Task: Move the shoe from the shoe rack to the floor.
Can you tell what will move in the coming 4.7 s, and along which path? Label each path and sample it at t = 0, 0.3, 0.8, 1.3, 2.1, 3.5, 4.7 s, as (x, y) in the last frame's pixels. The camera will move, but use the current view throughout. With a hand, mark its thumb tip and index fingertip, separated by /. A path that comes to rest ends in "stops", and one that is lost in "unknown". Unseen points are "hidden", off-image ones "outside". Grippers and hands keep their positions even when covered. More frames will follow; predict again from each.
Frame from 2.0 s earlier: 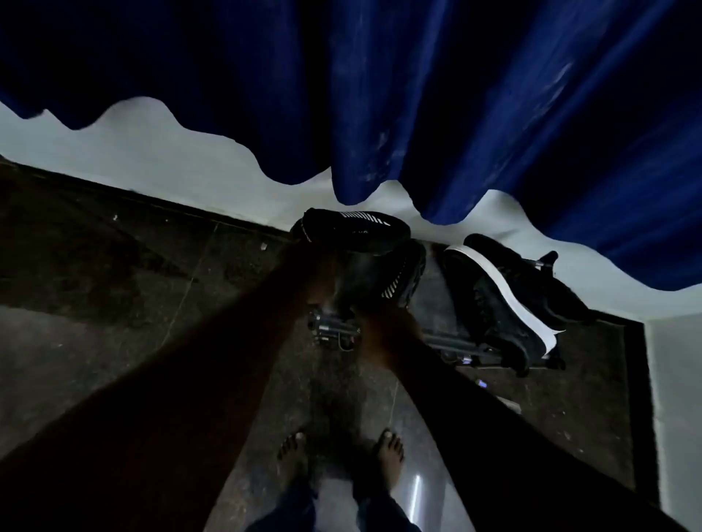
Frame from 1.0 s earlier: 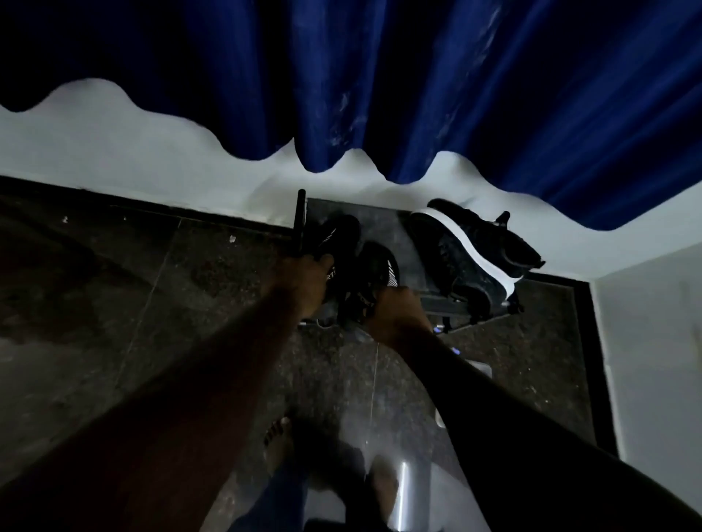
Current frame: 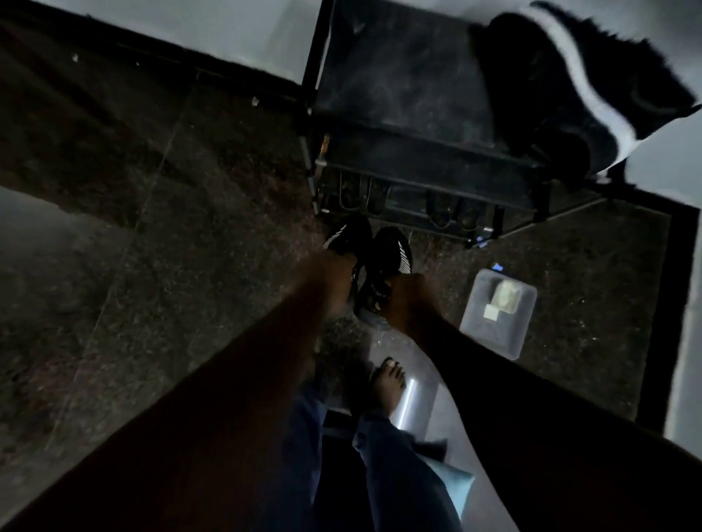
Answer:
black sneaker with white stripes: (347, 250) (337, 272) (341, 249) (340, 247) hidden (340, 246) (340, 246)
black sneaker with white stripes: (385, 272) (368, 282) (370, 252) (368, 252) (374, 242) stops
black sneaker with white sole: (554, 93) (554, 93) (554, 93) (554, 93) (554, 93) (554, 94) (463, 287)
black sneaker with white sole: (625, 71) (625, 71) (625, 71) (625, 71) (625, 71) (614, 83) (495, 316)
left hand: (349, 272)/(347, 261) (331, 291)/(335, 278) (338, 274)/(339, 264) (337, 277)/(336, 273) (481, 176)/(472, 174) (596, 156)/(567, 149) (469, 311)/(460, 298)
right hand: (383, 300)/(386, 290) (366, 304)/(369, 294) (363, 278)/(367, 273) (360, 283)/(361, 278) (482, 195)/(475, 191) (661, 151)/(663, 122) (497, 337)/(510, 335)

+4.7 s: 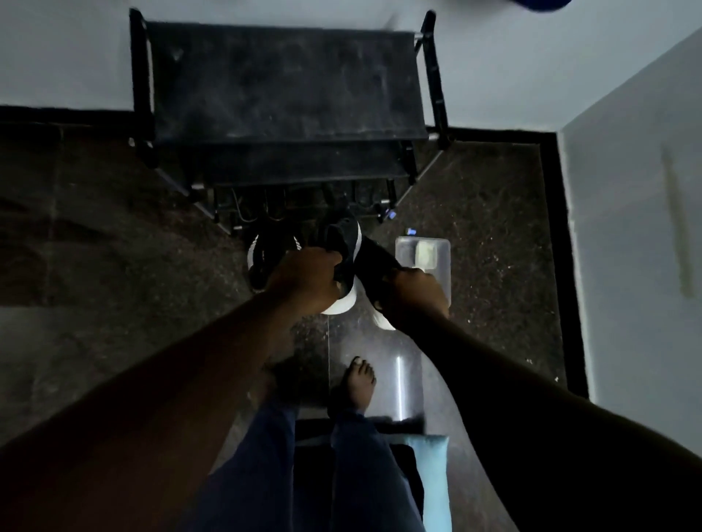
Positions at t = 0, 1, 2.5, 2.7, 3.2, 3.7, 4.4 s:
black sneaker with white sole: (378, 276) (358, 255) (358, 249) stops
left hand: (342, 281)/(334, 271) (331, 288)/(334, 281) (318, 271)/(316, 264) (310, 273)/(308, 257) (284, 274)/(275, 256) (284, 295)/(276, 270) (290, 261)/(285, 252)
right hand: (376, 294)/(390, 289) (361, 289)/(363, 285) (329, 273)/(328, 265) (318, 283)/(319, 279) (293, 280)/(292, 267) (303, 294)/(300, 281) (312, 266)/(314, 254)

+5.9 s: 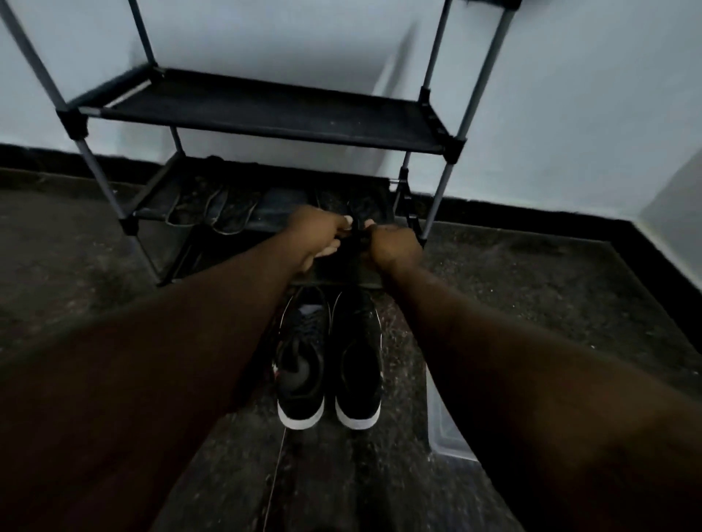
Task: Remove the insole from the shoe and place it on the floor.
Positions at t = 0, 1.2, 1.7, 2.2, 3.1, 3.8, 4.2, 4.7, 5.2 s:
black insole: (332, 205) hidden hidden outside (285, 515) (302, 525) stops
black insole: (371, 208) hidden outside outside outside (364, 529) outside stops
black insole: (193, 201) (193, 201) (193, 201) (193, 201) (193, 201) (193, 201) (193, 201) (193, 201) (181, 217)
black insole: (237, 206) (237, 206) (237, 206) (237, 206) (237, 206) (237, 206) (237, 206) (237, 206) (221, 223)
left hand: (349, 219)/(347, 224) outside unknown
right hand: (366, 224)/(366, 244) outside outside outside outside outside (255, 388)/(258, 380) (213, 263)/(232, 234) (217, 242)/(208, 254)

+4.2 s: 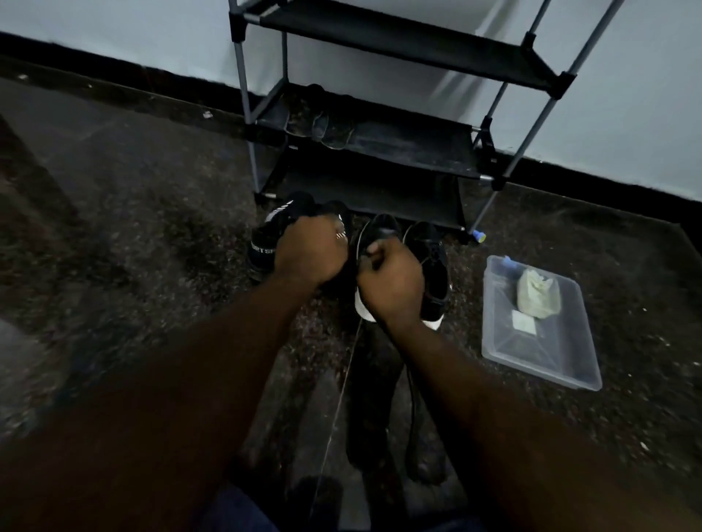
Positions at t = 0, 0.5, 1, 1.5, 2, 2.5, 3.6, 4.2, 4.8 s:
black insole: (426, 422) (426, 422) (426, 422) (426, 422) (426, 422) (426, 422) (426, 422) (426, 422) (429, 403)
black insole: (303, 113) (303, 113) (298, 128) (277, 252) (271, 367) (265, 351) (267, 364) stops
black insole: (337, 124) (337, 124) (333, 136) (330, 286) (315, 390) (309, 375) (315, 361) stops
left hand: (340, 236)/(339, 235) (303, 163)/(301, 132) (287, 141)/(291, 139) (280, 293)/(270, 277) (250, 387)/(251, 373) (249, 395)/(220, 382) (361, 416)/(359, 387) (437, 396)/(431, 363) (436, 380)/(427, 350)
right hand: (365, 261)/(367, 256) (328, 167)/(340, 148) (331, 150)/(325, 159) (321, 321)/(315, 321) (316, 420)/(309, 424) (301, 435)/(290, 438) (371, 418)/(380, 406) (481, 384)/(486, 379) (493, 365)/(507, 351)

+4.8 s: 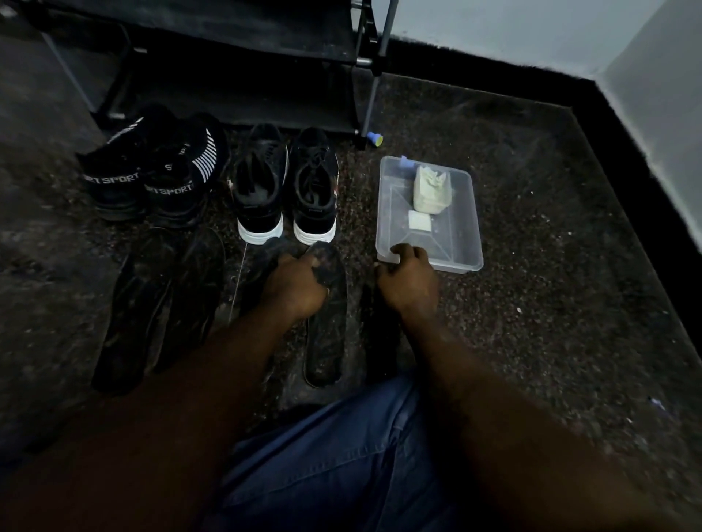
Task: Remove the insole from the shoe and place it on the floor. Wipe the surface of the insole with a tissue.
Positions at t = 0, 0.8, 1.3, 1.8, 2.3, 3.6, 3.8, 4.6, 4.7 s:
black insole: (263, 296) (255, 290) (254, 290) (250, 303) (259, 305) hidden hidden hidden hidden
black insole: (326, 314) (335, 322) (343, 320) (319, 312) (319, 312) (341, 277) (337, 277) (146, 352) (148, 357)
clear plastic tray: (429, 215) (421, 244) (422, 243) (423, 248) (423, 254) (414, 260) stops
pack of tissues: (431, 189) (423, 214) (422, 214) (421, 219) (421, 224) (415, 227) stops
white tissue: hidden hidden hidden hidden hidden (420, 211) (429, 193) (180, 235) (172, 238)
left hand: (325, 290)/(317, 263) (331, 276)/(325, 275) (336, 282)/(325, 280) (297, 274)/(284, 275) (306, 257)/(296, 267) (318, 233)/(351, 234) (315, 230)/(349, 231) (134, 198)/(220, 220) (141, 203)/(219, 218)
right hand: (378, 264)/(393, 248) (365, 257)/(381, 272) (365, 259)/(377, 272) (363, 267)/(379, 278) (365, 274)/(380, 284) (436, 210)/(435, 220) (442, 202)/(436, 204) (196, 246)/(191, 223) (177, 255)/(180, 229)

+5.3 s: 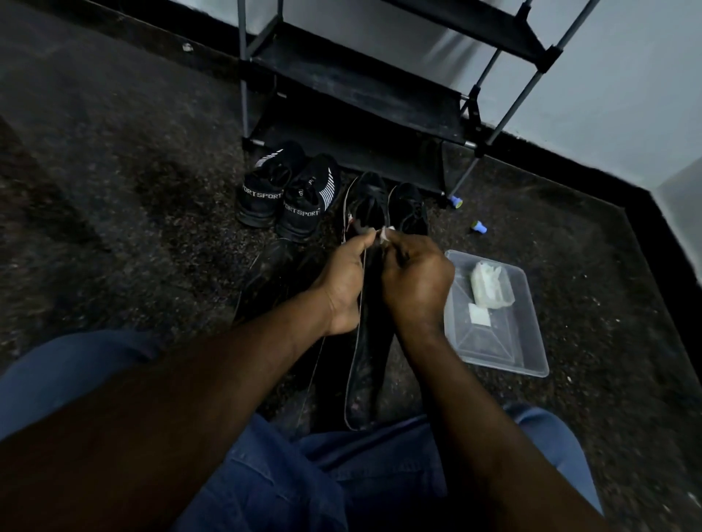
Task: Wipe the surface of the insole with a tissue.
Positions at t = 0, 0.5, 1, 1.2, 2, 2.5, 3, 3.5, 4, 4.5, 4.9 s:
black insole: (371, 331) (380, 325) (378, 326) (381, 329) (395, 322) (386, 320) (384, 314) (392, 317) (385, 321) (390, 315) (388, 314)
white tissue: (383, 236) (392, 229) (382, 226) (397, 225) (397, 228) (374, 231) (383, 233) (387, 233) (372, 238) (380, 229) (386, 228)
left hand: (372, 232)/(398, 252) (372, 228)/(404, 245) (370, 230)/(403, 242) (370, 228)/(405, 246) (370, 232)/(399, 240) (369, 235)/(391, 242) (356, 225)/(382, 234) (368, 232)/(392, 237) (366, 228)/(388, 243) (365, 228)/(392, 238) (366, 226)/(385, 233)
right hand: (393, 250)/(387, 232) (404, 240)/(397, 225) (383, 249)/(373, 232) (400, 244)/(394, 228) (403, 238)/(395, 235) (385, 238)/(381, 230) (390, 237)/(391, 225) (395, 237)/(392, 221) (375, 253)/(371, 232) (386, 243)/(383, 229) (394, 238)/(390, 227)

